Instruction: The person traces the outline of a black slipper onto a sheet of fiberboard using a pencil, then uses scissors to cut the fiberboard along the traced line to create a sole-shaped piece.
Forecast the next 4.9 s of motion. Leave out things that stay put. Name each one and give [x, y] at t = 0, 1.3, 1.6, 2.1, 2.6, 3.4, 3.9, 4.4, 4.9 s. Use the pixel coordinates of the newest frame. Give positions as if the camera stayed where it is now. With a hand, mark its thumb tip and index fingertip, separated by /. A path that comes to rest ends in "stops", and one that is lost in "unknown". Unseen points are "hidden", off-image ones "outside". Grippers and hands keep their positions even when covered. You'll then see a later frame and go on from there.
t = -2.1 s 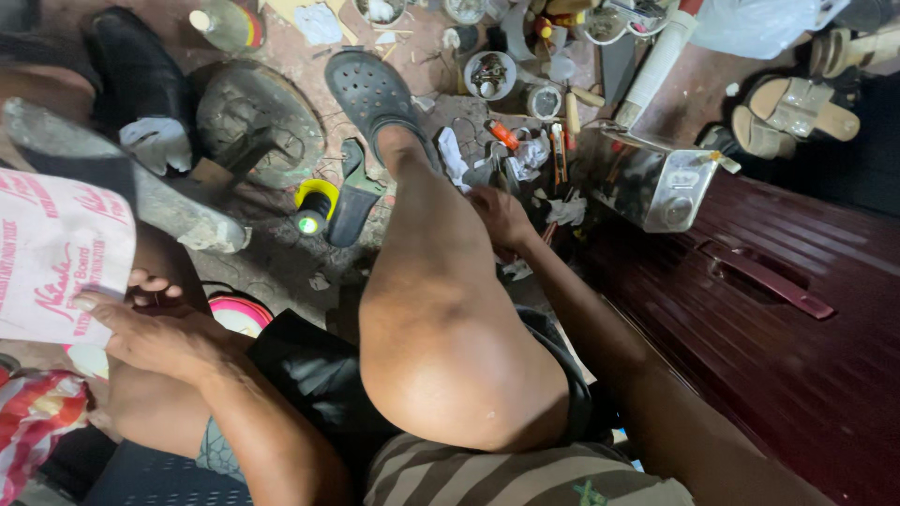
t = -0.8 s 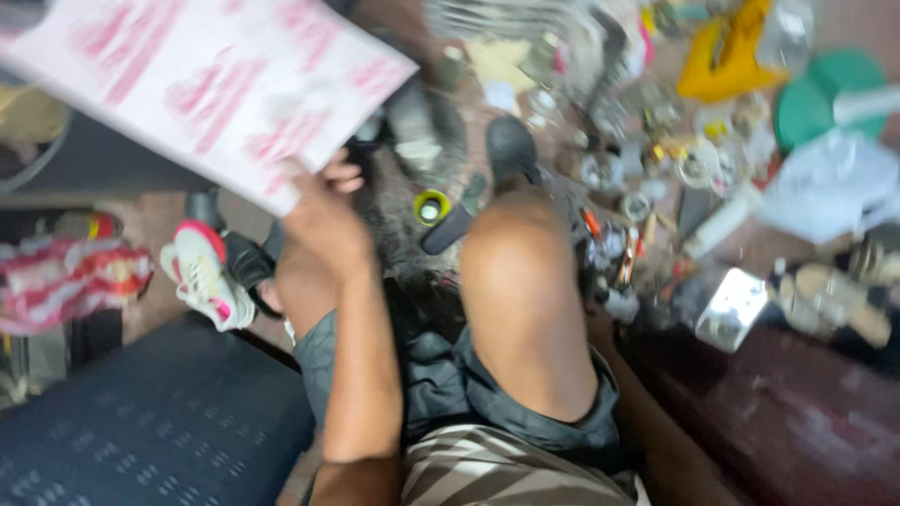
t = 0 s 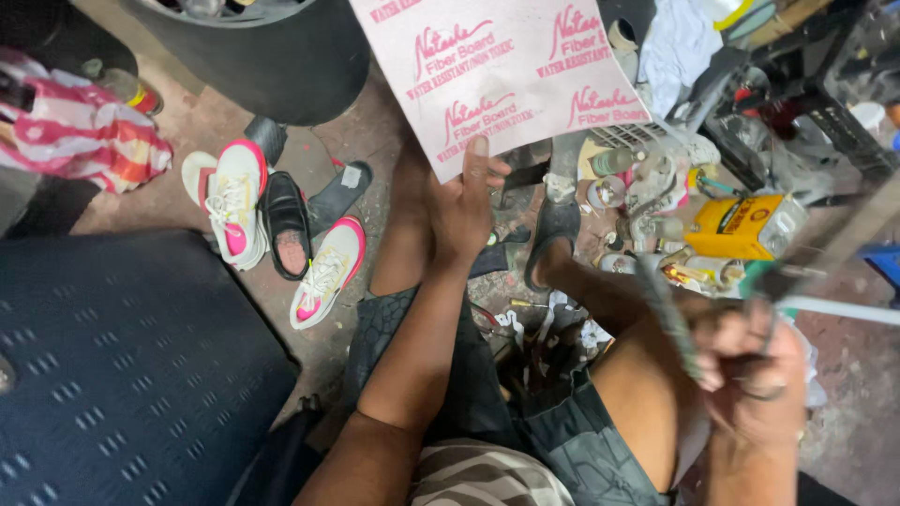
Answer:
pink printed fiberboard sheet: [499, 67] [537, 116] [503, 114] [452, 104] [506, 111] [504, 115] [477, 98] [481, 88] [491, 94]
large dark metal scissors: [731, 316] [638, 202] [594, 209] [590, 201] [568, 201] [743, 376] [699, 375] [563, 272] [543, 241]
left hand: [480, 141]/[493, 135] [515, 172]/[544, 206] [492, 161]/[530, 191] [465, 157]/[513, 184] [492, 157]/[531, 193] [492, 138]/[497, 114] [512, 164]/[516, 149] [500, 154]/[507, 135] [498, 159]/[508, 140]
right hand: [785, 370]/[742, 330] [588, 258]/[599, 271] [558, 267]/[573, 270] [545, 260]/[552, 247] [529, 255]/[537, 235] [725, 372]/[732, 375] [710, 370]/[696, 370] [555, 351]/[587, 334] [531, 287]/[534, 294]

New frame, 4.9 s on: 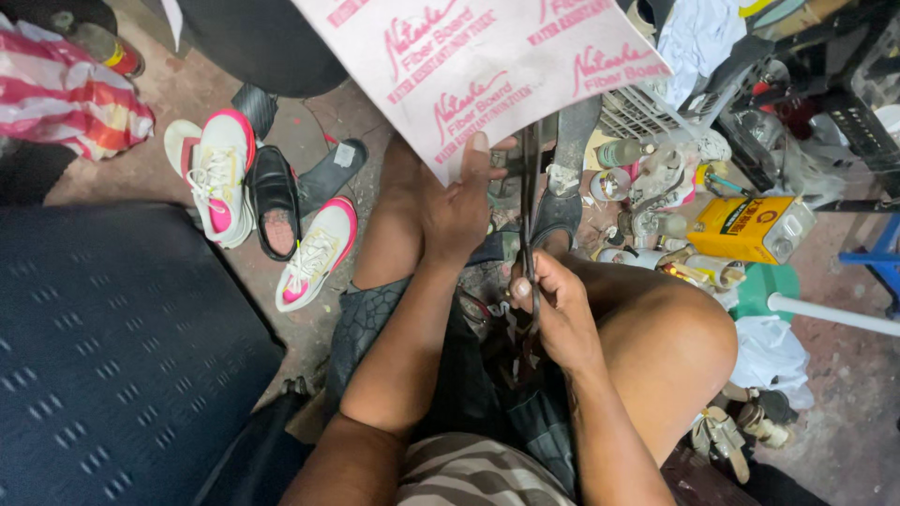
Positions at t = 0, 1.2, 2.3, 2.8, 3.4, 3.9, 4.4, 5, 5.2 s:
pink printed fiberboard sheet: [475, 67] [536, 87] [574, 101] [574, 91] [558, 77] [557, 64] [568, 84] [571, 99] [571, 99]
large dark metal scissors: [527, 232] [555, 230] [567, 226] [567, 225] [559, 230] stops
left hand: [481, 142]/[492, 121] [525, 163]/[537, 147] [537, 177]/[544, 171] [539, 180]/[546, 179] [531, 178]/[540, 170] [537, 174]/[539, 161] [542, 182]/[544, 175] stops
right hand: [513, 281]/[516, 288] [540, 282]/[534, 275] [558, 282]/[545, 279] [557, 283]/[547, 279] [542, 286]/[544, 287] [530, 286]/[534, 278] [555, 287]/[540, 282] [549, 284]/[542, 286] [543, 285]/[540, 288]

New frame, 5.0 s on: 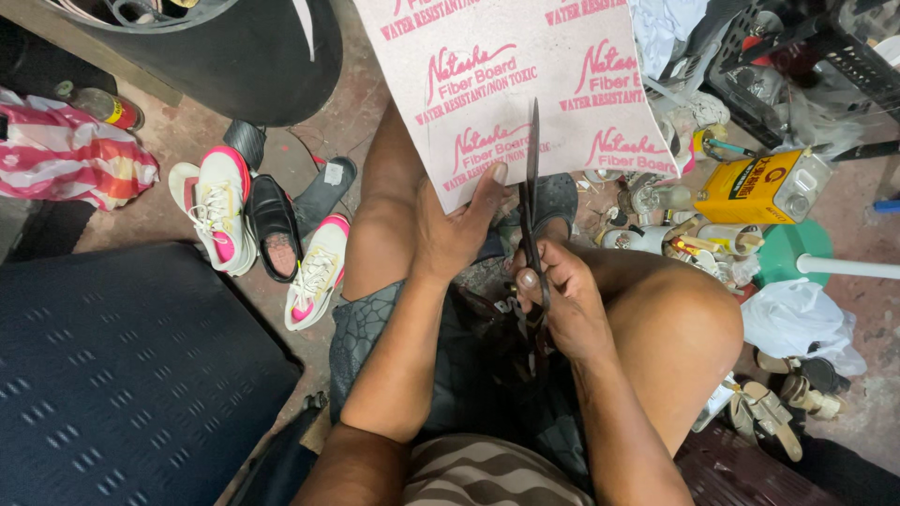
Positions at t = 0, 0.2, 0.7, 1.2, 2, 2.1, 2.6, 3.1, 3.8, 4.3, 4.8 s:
pink printed fiberboard sheet: [512, 87] [512, 87] [536, 92] [540, 97] [556, 107] [554, 107] [556, 112] [575, 118] [575, 119] [568, 110] [553, 104]
large dark metal scissors: [529, 218] [529, 217] [537, 214] [537, 219] [544, 215] [543, 215] [547, 220] [550, 221] [553, 211] [542, 217] [542, 209]
left hand: [500, 170]/[502, 164] [500, 170]/[503, 163] [508, 181]/[509, 176] [507, 188]/[508, 185] [511, 198]/[512, 194] [512, 198]/[512, 196] [513, 196]/[512, 197] [517, 193]/[518, 194] [516, 193]/[517, 200] [513, 178]/[509, 170] [506, 172]/[501, 151]
right hand: [521, 272]/[519, 276] [517, 274]/[518, 278] [530, 268]/[523, 267] [526, 271]/[526, 271] [540, 264]/[530, 265] [540, 263]/[528, 266] [538, 273]/[539, 276] [552, 265]/[538, 266] [554, 259]/[538, 258] [558, 263]/[522, 273] [575, 238]/[538, 258]

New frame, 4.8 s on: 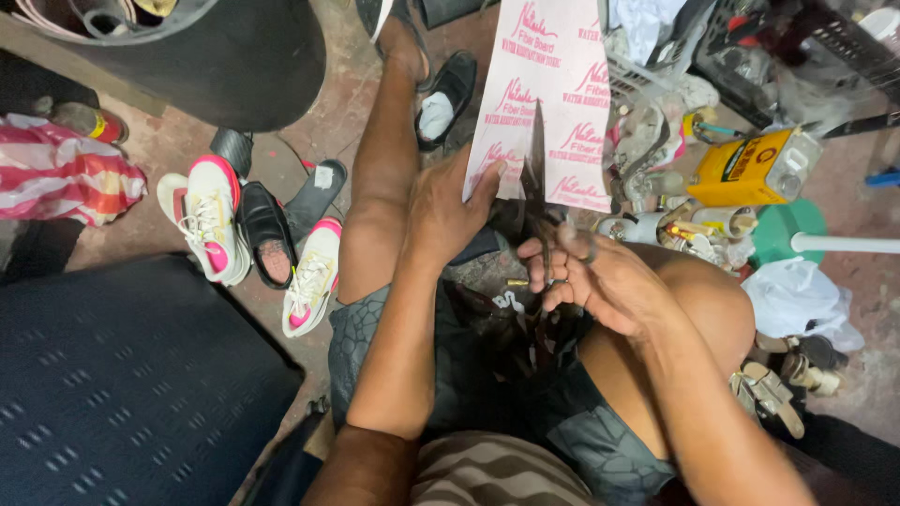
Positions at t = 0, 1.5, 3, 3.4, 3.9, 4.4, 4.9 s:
pink printed fiberboard sheet: [544, 98] [499, 77] [505, 80] [507, 82] [510, 83] [522, 82] [520, 80]
large dark metal scissors: [536, 204] [502, 153] [508, 151] [506, 148] [508, 153] [514, 144] [513, 147]
left hand: [499, 168]/[494, 147] [461, 160]/[470, 162] [472, 171]/[478, 170] [472, 167]/[478, 171] [474, 171]/[476, 172] [480, 175]/[481, 172] [480, 176]/[481, 175]
right hand: [569, 232]/[533, 253] [524, 187]/[502, 209] [536, 181]/[512, 202] [525, 189]/[513, 207] [519, 201]/[521, 216] [537, 182]/[523, 202] [528, 193]/[520, 210]

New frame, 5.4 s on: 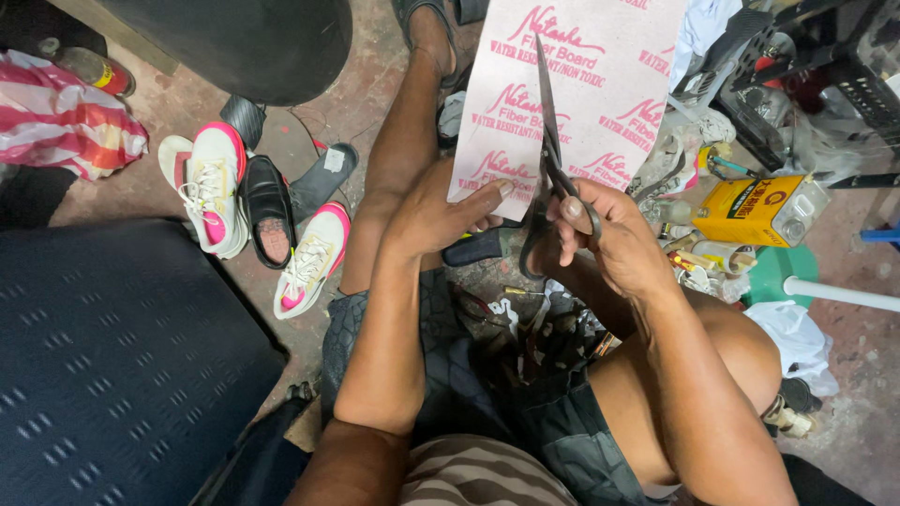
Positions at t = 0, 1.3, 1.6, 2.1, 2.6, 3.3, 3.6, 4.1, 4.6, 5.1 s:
pink printed fiberboard sheet: [565, 96] [582, 104] [597, 87] [600, 97] [598, 102] [599, 113] [594, 119] [599, 120] [597, 135] [595, 138]
large dark metal scissors: [550, 157] [558, 161] [570, 151] [571, 149] [570, 155] [570, 160] [570, 163] [576, 164] [571, 168] [573, 174]
left hand: [504, 190]/[504, 184] [502, 199]/[505, 188] [518, 161]/[520, 136] [519, 163]/[519, 141] [511, 167]/[512, 141] [510, 173]/[510, 149] [509, 176]/[509, 146] [509, 180]/[510, 150] [506, 188]/[508, 151] [503, 195]/[505, 159]
right hand: [567, 202]/[552, 216] [572, 211]/[565, 226] [570, 206]/[566, 219] [574, 209]/[567, 215] [581, 217]/[574, 222] [576, 219]/[564, 221] [583, 216]/[572, 226] [592, 228]/[590, 235] [585, 226]/[579, 234] [594, 236]/[592, 240]

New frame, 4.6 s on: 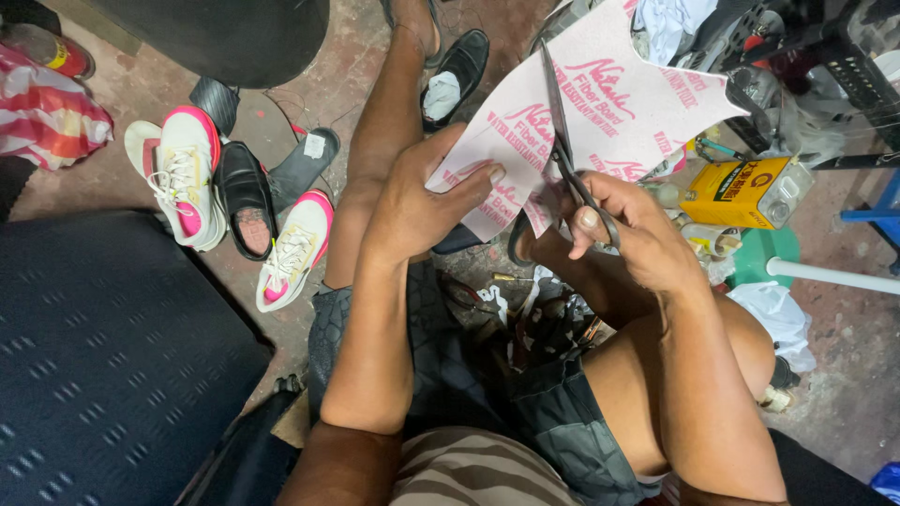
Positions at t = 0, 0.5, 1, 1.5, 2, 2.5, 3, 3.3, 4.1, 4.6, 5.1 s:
pink printed fiberboard sheet: [588, 119] [585, 123] [606, 84] [593, 97] [593, 104] [586, 113] [578, 116] [574, 112] [553, 131] [554, 132] [550, 141]
large dark metal scissors: [561, 155] [563, 161] [580, 130] [570, 137] [574, 140] [572, 144] [570, 143] [571, 138] [554, 150] [552, 152] [560, 157]
left hand: [494, 177]/[496, 138] [491, 184]/[492, 146] [484, 186]/[512, 140] [499, 143]/[508, 147] [498, 144]/[505, 153] [498, 149]/[503, 156] [493, 150]/[499, 158] [490, 157]/[496, 149] [502, 149]/[504, 145] [496, 148]/[494, 144] [505, 157]/[504, 157]
right hand: [577, 215]/[570, 223] [585, 225]/[583, 229] [580, 201]/[572, 202] [575, 202]/[569, 208] [586, 207]/[579, 211] [583, 208]/[573, 213] [585, 209]/[582, 219] [584, 216]/[578, 215] [569, 221]/[557, 217] [566, 228]/[566, 226] [578, 226]/[567, 226]

